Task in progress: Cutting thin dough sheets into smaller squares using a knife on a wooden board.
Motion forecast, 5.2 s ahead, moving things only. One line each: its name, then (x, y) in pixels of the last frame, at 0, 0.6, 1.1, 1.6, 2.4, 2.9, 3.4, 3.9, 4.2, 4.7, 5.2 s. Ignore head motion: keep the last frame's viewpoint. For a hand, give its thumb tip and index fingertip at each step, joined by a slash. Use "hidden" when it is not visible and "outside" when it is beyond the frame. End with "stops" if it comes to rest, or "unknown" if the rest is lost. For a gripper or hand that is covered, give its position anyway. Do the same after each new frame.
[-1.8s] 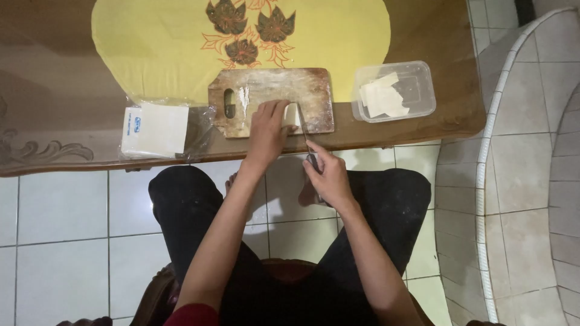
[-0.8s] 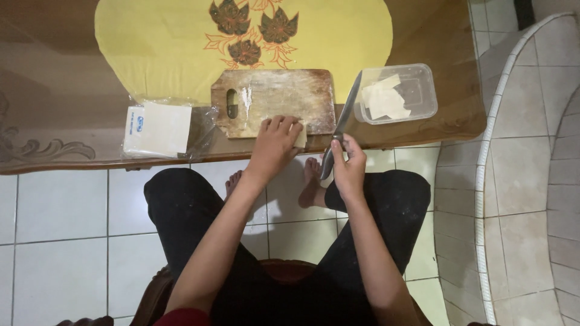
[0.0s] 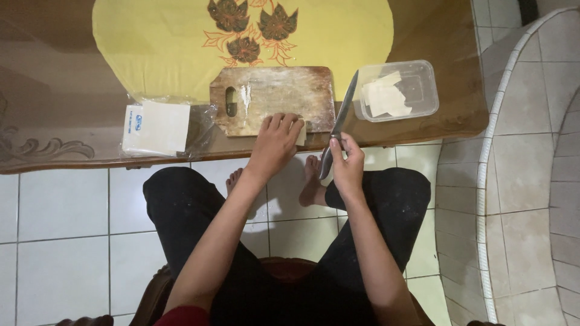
kitchen knife with dark handle: (339, 125) (337, 125) (338, 125) (338, 125) (338, 125) (337, 125) (334, 126) (331, 125) (353, 119) (420, 95) (382, 91)
left hand: (289, 143)/(300, 126) (294, 142)/(300, 120) (287, 134)/(299, 118) (297, 132)/(301, 118) (297, 128)/(297, 106) (300, 142)/(299, 109) (297, 140)/(300, 110) (292, 137)/(303, 120) (296, 134)/(307, 125) (300, 122)/(303, 120) (297, 122)/(304, 120)
right hand: (333, 140)/(331, 134) (334, 141)/(333, 134) (333, 141)/(331, 134) (334, 141)/(333, 135) (331, 141)/(332, 134) (332, 141)/(334, 135) (329, 143)/(333, 135) (329, 143)/(330, 137) (343, 139)/(351, 131) (386, 119)/(404, 111) (370, 119)/(385, 124)

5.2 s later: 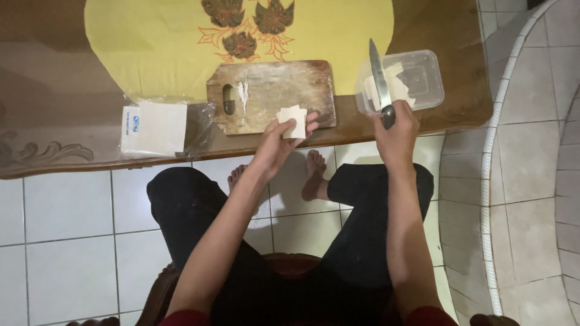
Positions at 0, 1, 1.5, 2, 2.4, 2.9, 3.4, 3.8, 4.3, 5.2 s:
kitchen knife with dark handle: (382, 84) (440, 99) (444, 107) (375, 86) (376, 86) (379, 86) (361, 85) (332, 76) (322, 74) (318, 70)
stack of small dough squares: (292, 121) (336, 113) (379, 88) hidden hidden hidden hidden hidden hidden hidden
large square dough sheet: (163, 128) (163, 128) (163, 128) (163, 128) (163, 128) (163, 128) (167, 125) (165, 124) (166, 124) (186, 100)
left hand: (296, 118)/(303, 115) (339, 113)/(329, 104) (372, 91)/(363, 73) (272, 132)/(276, 105) (260, 127)/(267, 106) (177, 117)/(172, 101) (192, 135)/(151, 101) (186, 135)/(156, 110) (164, 128)/(162, 124) (163, 107)/(164, 106)
right hand: (369, 112)/(385, 118) (394, 101)/(403, 110) (398, 102)/(407, 120) (371, 109)/(377, 116) (367, 113)/(377, 117) (365, 117)/(377, 118) (345, 102)/(355, 115) (320, 99)/(332, 111) (311, 99)/(323, 110) (294, 105)/(304, 109)

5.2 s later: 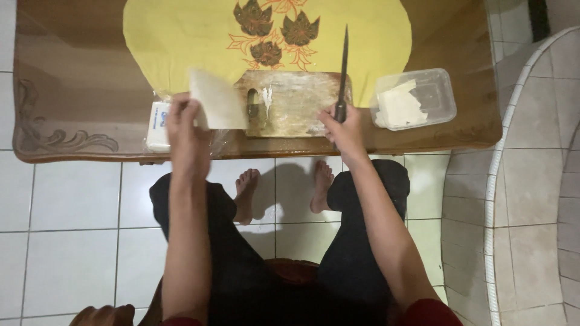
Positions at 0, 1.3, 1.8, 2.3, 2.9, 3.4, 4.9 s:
kitchen knife with dark handle: (343, 81) (350, 92) (330, 91) (314, 102) (322, 98) (309, 105) (309, 108)
large square dough sheet: (217, 100) (294, 92) (295, 98) (299, 102) (299, 101) (296, 101) (290, 100)
left hand: (196, 105)/(197, 104) (290, 109)/(296, 84) (275, 100)/(289, 81) (291, 105)/(298, 87) (289, 101)/(296, 84) (288, 97)/(296, 83) (285, 97)/(291, 82)
right hand: (317, 113)/(326, 117) (316, 108)/(334, 112) (332, 107)/(328, 128) (322, 116)/(322, 129) (331, 110)/(330, 123) (314, 121)/(316, 129) (315, 122)/(317, 123)

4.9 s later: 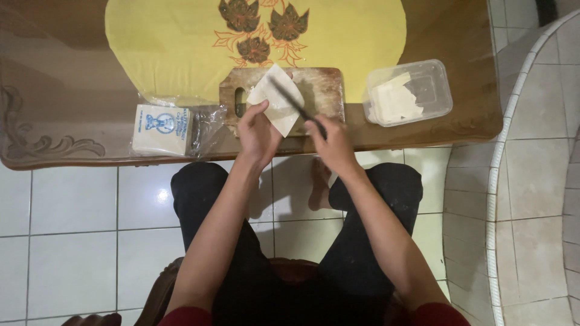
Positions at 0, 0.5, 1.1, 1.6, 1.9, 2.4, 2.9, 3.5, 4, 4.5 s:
large square dough sheet: (275, 100) (275, 102) (276, 103) (275, 105) (275, 106) (277, 109) stops
left hand: (269, 97)/(277, 80) (269, 93)/(278, 76) (271, 91)/(276, 76) (269, 91)/(278, 75) (270, 94)/(279, 76) (270, 105)/(281, 77) (275, 105)/(283, 78) (282, 106)/(291, 80) (279, 99)/(288, 78) (282, 99)/(291, 81)

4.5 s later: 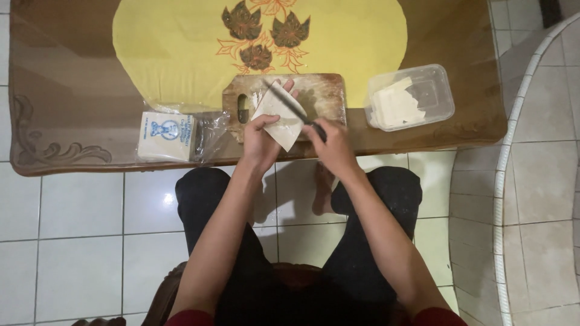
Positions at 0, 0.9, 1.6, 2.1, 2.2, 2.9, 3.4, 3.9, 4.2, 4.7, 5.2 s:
kitchen knife with dark handle: (296, 111) (305, 103) (286, 114) (299, 108) (287, 118) (295, 111) (287, 115) (284, 113) (287, 114) (286, 116) (295, 113)
large square dough sheet: (279, 116) (276, 111) (264, 107) (268, 107) (270, 108) (278, 109) stops
left hand: (283, 105)/(292, 87) (275, 110)/(283, 93) (263, 112)/(246, 68) (265, 107)/(261, 78) (273, 107)/(272, 79) (278, 103)/(287, 79) (277, 104)/(287, 85) (274, 112)/(283, 94) (278, 106)/(290, 88) (275, 116)/(284, 101) (274, 112)/(283, 95)
right hand: (301, 128)/(308, 129) (305, 121)/(310, 123) (292, 133)/(298, 134) (301, 126)/(306, 127) (294, 133)/(299, 131) (297, 124)/(304, 117) (295, 130)/(299, 118) (291, 129)/(297, 109) (293, 130)/(296, 109) (290, 132)/(292, 112) (295, 126)/(297, 105)

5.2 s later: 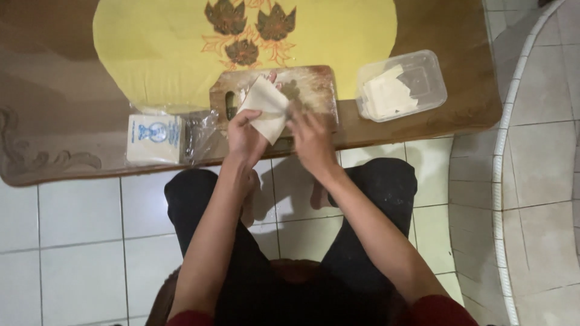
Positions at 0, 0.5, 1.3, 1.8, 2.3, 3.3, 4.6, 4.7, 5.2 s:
kitchen knife with dark handle: (284, 109) (299, 102) (290, 104) (283, 108) (311, 91) (301, 91) (285, 108) (292, 105) (293, 105)
large square dough sheet: (265, 109) (265, 108) (262, 107) (263, 108) (264, 109) (278, 110) (269, 106) stops
left hand: (262, 109)/(272, 91) (263, 104)/(272, 86) (256, 104)/(265, 84) (260, 98)/(269, 78) (261, 98)/(270, 75) (276, 110)/(285, 93) (261, 98)/(274, 81) (262, 98)/(273, 81) (266, 103)/(277, 89)
right hand: (285, 122)/(285, 101) (298, 116)/(301, 94) (292, 120)/(293, 100) (288, 127)/(289, 107) (314, 111)/(312, 104) (313, 110)/(310, 92) (296, 123)/(288, 109) (301, 120)/(294, 103) (300, 122)/(295, 104)

